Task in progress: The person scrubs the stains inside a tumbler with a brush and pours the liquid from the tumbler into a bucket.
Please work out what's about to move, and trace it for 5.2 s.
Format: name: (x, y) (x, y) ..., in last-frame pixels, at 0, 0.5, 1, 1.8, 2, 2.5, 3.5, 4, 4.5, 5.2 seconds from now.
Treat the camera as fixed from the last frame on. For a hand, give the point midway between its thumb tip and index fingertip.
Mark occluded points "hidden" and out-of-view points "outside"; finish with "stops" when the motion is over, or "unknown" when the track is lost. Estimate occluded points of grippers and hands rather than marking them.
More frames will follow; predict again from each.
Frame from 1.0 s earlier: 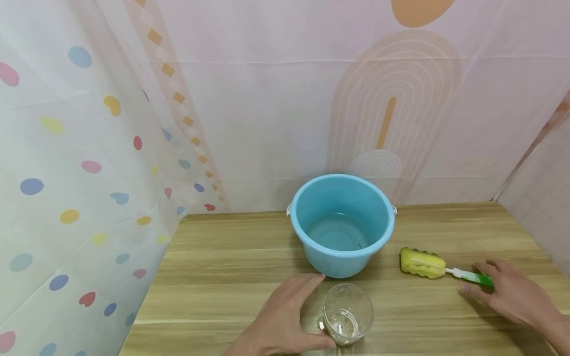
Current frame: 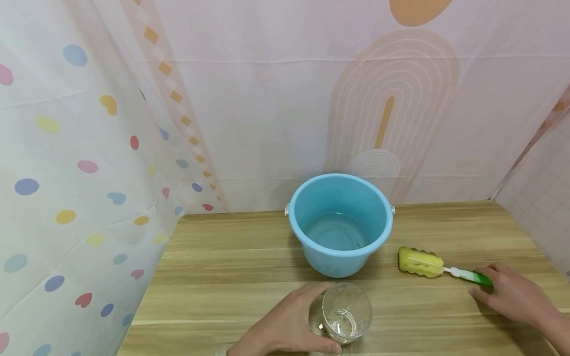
yellow sponge brush with green and white handle: (454, 272) (455, 272) (456, 271) (456, 270) (457, 269) (457, 269) (470, 256) (482, 245) (478, 247) (470, 249)
right hand: (456, 280) (459, 280) (461, 280) (464, 276) (465, 277) (470, 281) (486, 273) (492, 257) unknown

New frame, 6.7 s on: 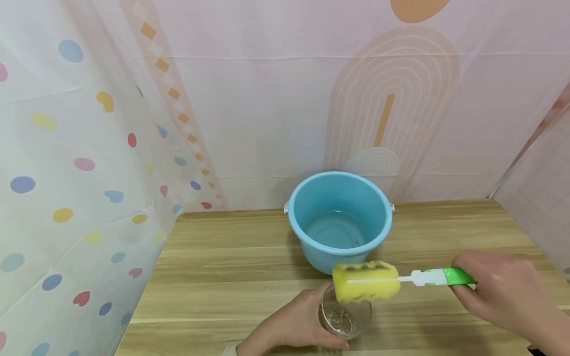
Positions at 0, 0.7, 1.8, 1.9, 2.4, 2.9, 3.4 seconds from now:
yellow sponge brush with green and white handle: (423, 278) (411, 284) (383, 281) (380, 283) (368, 290) (355, 295) (350, 288)
right hand: (443, 276) (436, 275) (400, 258) (395, 259) (371, 265) (352, 279) (344, 269)

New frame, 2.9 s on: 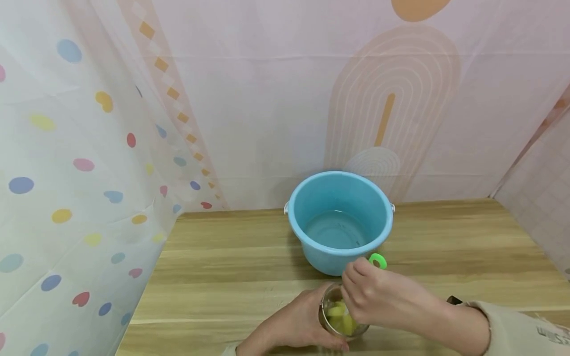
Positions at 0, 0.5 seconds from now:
right hand: (352, 279) (344, 269)

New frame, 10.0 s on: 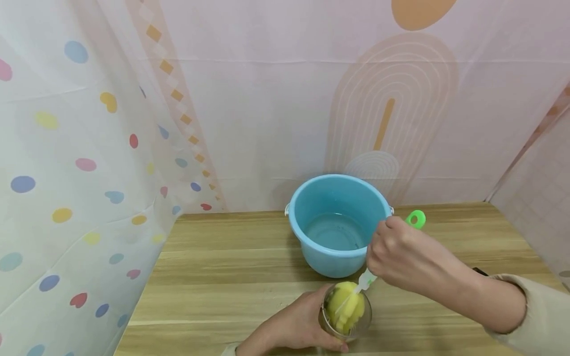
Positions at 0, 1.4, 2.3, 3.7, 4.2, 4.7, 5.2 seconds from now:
yellow sponge brush with green and white handle: (370, 276) (372, 280) (386, 273) (384, 267) (395, 276) (382, 272) (389, 260)
right hand: (384, 248) (390, 249) (408, 244) (406, 239) (421, 244) (410, 242) (414, 236)

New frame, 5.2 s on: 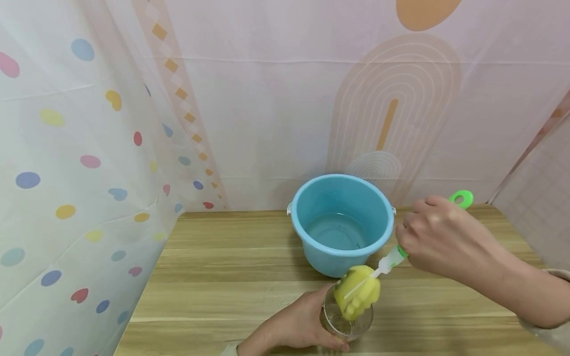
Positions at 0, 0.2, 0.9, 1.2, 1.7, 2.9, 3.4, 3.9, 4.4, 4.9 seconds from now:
yellow sponge brush with green and white handle: (392, 259) (396, 259) (409, 264) (412, 266) (408, 274) (398, 262) (413, 265) (424, 268) (431, 271) (436, 275)
right hand: (417, 235) (421, 234) (439, 241) (442, 243) (436, 247) (425, 241) (442, 247) (453, 252) (458, 257) (458, 264)

